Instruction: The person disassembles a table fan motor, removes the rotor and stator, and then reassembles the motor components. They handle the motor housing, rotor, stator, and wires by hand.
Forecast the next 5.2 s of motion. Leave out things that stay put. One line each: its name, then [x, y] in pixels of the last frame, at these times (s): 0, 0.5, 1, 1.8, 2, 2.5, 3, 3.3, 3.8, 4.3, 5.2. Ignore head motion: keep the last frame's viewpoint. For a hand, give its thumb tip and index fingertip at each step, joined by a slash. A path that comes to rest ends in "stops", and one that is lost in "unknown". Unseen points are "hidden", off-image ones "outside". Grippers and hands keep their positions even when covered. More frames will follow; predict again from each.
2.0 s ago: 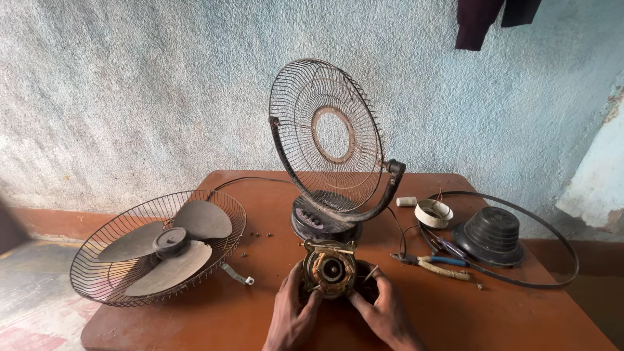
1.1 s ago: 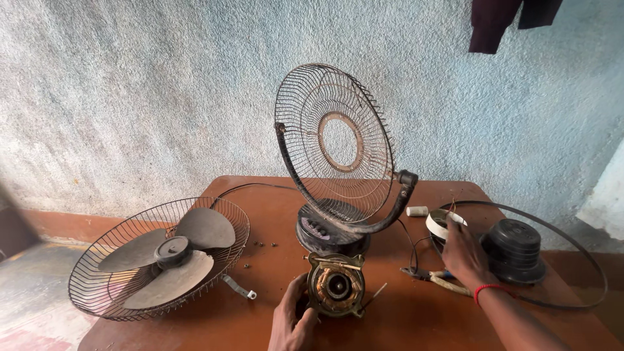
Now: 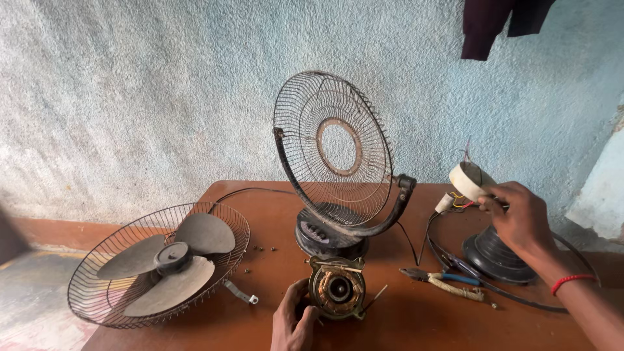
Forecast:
white motor end cover with wires: [473, 182] [520, 162] [466, 246] [358, 317] [354, 325] [352, 335] [352, 337] [350, 340] [351, 338] [358, 339] [364, 339]
left hand: [312, 307]/[309, 280] [309, 305]/[309, 280] [305, 300]/[295, 279] [331, 303]/[324, 279] [332, 308]/[328, 294] [333, 311]/[331, 299] [331, 312]/[331, 304] [329, 313]/[329, 300] [322, 307]/[320, 304] [323, 306]/[324, 307] [337, 328]/[346, 300]
right hand: [480, 199]/[481, 192] [527, 189]/[531, 170] [483, 287]/[462, 266] [364, 347]/[375, 349] outside outside outside/[380, 350] [369, 325]/[372, 314] outside/[371, 303] outside/[372, 307] outside/[369, 304]

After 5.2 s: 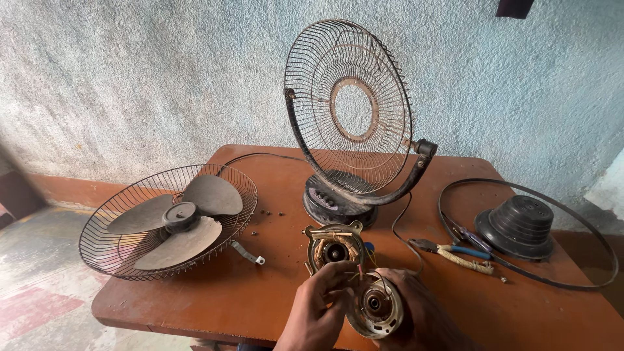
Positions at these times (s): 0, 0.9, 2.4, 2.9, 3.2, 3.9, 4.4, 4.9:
fan motor body with copper stator: [335, 252] [335, 252] [329, 245] [323, 244] [322, 240] [321, 240] [323, 240] [327, 244]
white motor end cover with wires: [374, 305] [375, 306] [355, 280] [346, 269] [339, 271] [341, 274] [341, 276] [349, 283]
left hand: [347, 293]/[357, 267] [371, 298]/[368, 286] [336, 273]/[323, 250] [332, 269]/[312, 235] [324, 270]/[306, 237] [304, 235]/[305, 233] [305, 227]/[312, 233] [313, 240]/[319, 245]
right hand: [373, 328]/[380, 271] [368, 332]/[381, 270] [355, 314]/[377, 247] [352, 298]/[368, 237] [346, 296]/[359, 245] [356, 283]/[360, 244] [353, 289]/[353, 249] [363, 295]/[359, 269]

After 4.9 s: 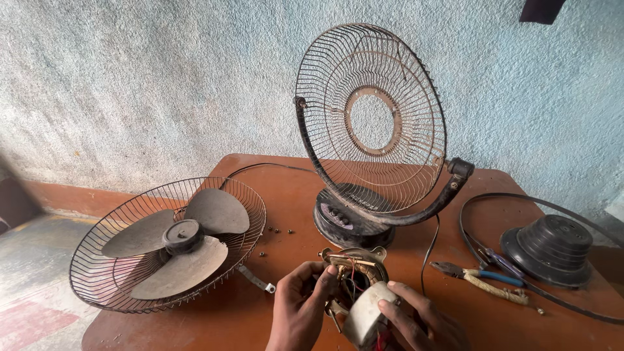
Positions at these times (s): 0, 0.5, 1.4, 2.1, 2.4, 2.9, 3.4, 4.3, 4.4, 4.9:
fan motor body with copper stator: [351, 276] [350, 265] [350, 269] [354, 271] [353, 270] [349, 268] [353, 269] [362, 273] stops
white motor end cover with wires: [371, 316] [369, 293] [356, 285] [358, 286] [357, 283] [353, 285] [357, 287] [370, 302] stops
left hand: [333, 268]/[338, 273] [360, 309]/[345, 278] [336, 275]/[333, 265] [342, 267]/[338, 261] [340, 266]/[335, 260] [338, 281]/[330, 263] [341, 283]/[332, 268] [373, 324]/[341, 254] [373, 324]/[344, 258] [377, 325]/[350, 260]
right hand: [388, 330]/[383, 301] [371, 332]/[384, 270] [368, 325]/[365, 248] [355, 322]/[375, 249] [357, 320]/[375, 250] [351, 323]/[371, 255] [383, 282]/[380, 267] [383, 327]/[376, 269] [386, 324]/[383, 269] [388, 327]/[390, 272]

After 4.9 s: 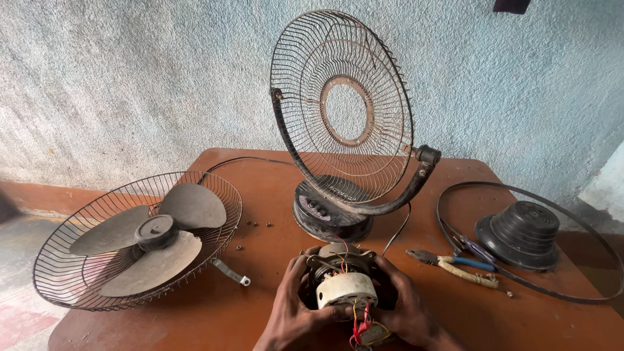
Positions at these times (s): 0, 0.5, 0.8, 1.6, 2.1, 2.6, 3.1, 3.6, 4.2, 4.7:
left hand: [349, 313]/[325, 251] [349, 306]/[333, 259] [348, 304]/[334, 257] [301, 259]/[318, 254] [300, 252]/[313, 257] [296, 248]/[313, 250] [303, 241]/[310, 261] [300, 240]/[300, 262] [296, 251]/[298, 262] [276, 244]/[284, 269]
right hand: [364, 315]/[368, 261] [359, 314]/[356, 261] [358, 310]/[355, 261] [364, 309]/[374, 259] [366, 309]/[373, 257] [363, 313]/[358, 255] [359, 307]/[369, 250] [362, 309]/[365, 277] stops

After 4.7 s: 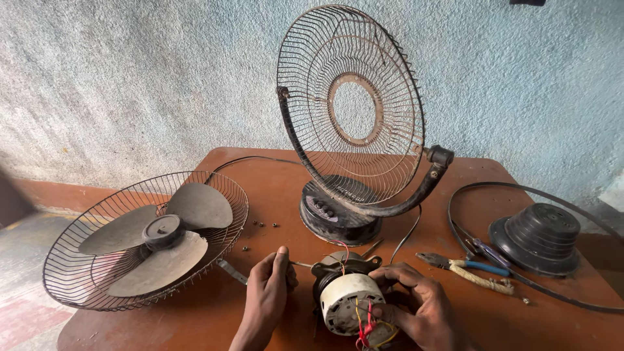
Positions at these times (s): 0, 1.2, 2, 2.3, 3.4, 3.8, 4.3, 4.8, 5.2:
white motor end cover with wires: [352, 303] [356, 300] [355, 291] [356, 290] [356, 283] [357, 279] [369, 280] [369, 285] [373, 286]
left hand: [283, 246]/[290, 272] [355, 323]/[325, 250] [358, 310]/[344, 270] [358, 301]/[338, 263] [354, 297]/[338, 263] [357, 293]/[323, 258] [327, 276]/[324, 267] [329, 275]/[324, 264] [333, 278]/[326, 271]
right hand: [373, 312]/[370, 280] [374, 308]/[375, 263] [379, 293]/[372, 269] [377, 288]/[364, 271] [380, 274]/[364, 260] [376, 307]/[383, 249] [360, 313]/[382, 244] [364, 326]/[361, 257] [367, 317]/[367, 252]

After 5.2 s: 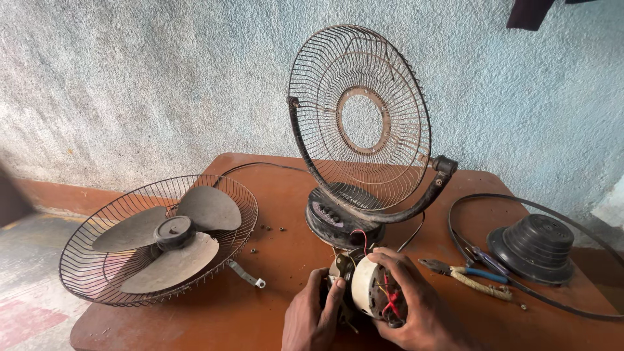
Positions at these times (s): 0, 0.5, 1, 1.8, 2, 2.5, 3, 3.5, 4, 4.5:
left hand: [339, 280]/[331, 274] [347, 281]/[332, 267] [350, 283]/[339, 264] [353, 286]/[343, 276] [350, 286]/[340, 267] [356, 294]/[342, 273] [360, 298]/[345, 274] [362, 295]/[342, 275] [361, 292]/[343, 277] [361, 294]/[335, 279]
right hand: [371, 318]/[373, 254] [374, 319]/[383, 249] [375, 319]/[378, 250] [371, 317]/[385, 244] [378, 320]/[379, 243] [380, 316]/[383, 241] [377, 307]/[386, 241] [377, 303]/[386, 250] [380, 314]/[381, 241] [375, 304]/[386, 245]

